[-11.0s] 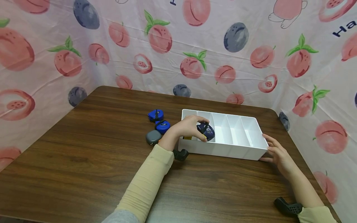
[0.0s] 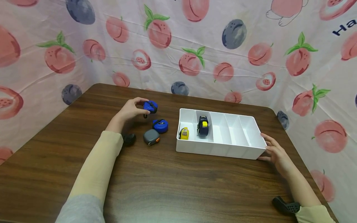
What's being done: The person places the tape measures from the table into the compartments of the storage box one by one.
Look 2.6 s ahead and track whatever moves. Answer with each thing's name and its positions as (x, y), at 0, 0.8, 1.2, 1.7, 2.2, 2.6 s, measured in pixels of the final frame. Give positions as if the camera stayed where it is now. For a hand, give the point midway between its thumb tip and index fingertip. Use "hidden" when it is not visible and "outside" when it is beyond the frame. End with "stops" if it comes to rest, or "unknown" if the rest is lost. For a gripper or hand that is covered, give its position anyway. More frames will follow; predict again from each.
blue tape measure with black strap: (151, 107) (153, 103) (155, 101) (158, 101) (162, 101) (167, 101)
left hand: (144, 106) (146, 102) (148, 101) (151, 101) (155, 100) (160, 101)

